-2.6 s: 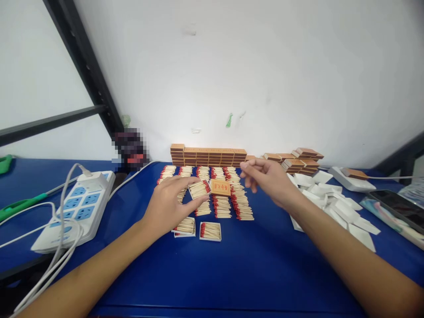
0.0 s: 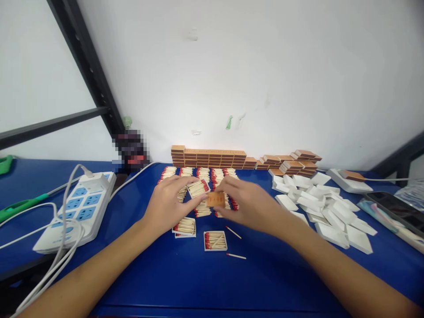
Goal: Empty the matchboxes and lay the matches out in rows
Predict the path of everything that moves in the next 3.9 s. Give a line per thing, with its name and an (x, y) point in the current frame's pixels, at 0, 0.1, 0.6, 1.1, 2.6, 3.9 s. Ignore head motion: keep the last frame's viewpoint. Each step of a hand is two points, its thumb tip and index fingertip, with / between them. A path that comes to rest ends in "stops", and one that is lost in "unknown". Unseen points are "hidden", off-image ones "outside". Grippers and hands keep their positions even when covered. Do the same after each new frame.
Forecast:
orange matchbox sleeve: (216, 201) (231, 179) (253, 159) (251, 160) stops
single red-tipped match: (237, 256) (237, 256) (237, 256) (237, 256) (237, 256) (235, 244)
right hand: (217, 206)/(217, 196) (232, 185)/(233, 176) (255, 161)/(254, 156) (253, 157)/(251, 157) (252, 160)/(255, 154) (242, 242)/(247, 247)

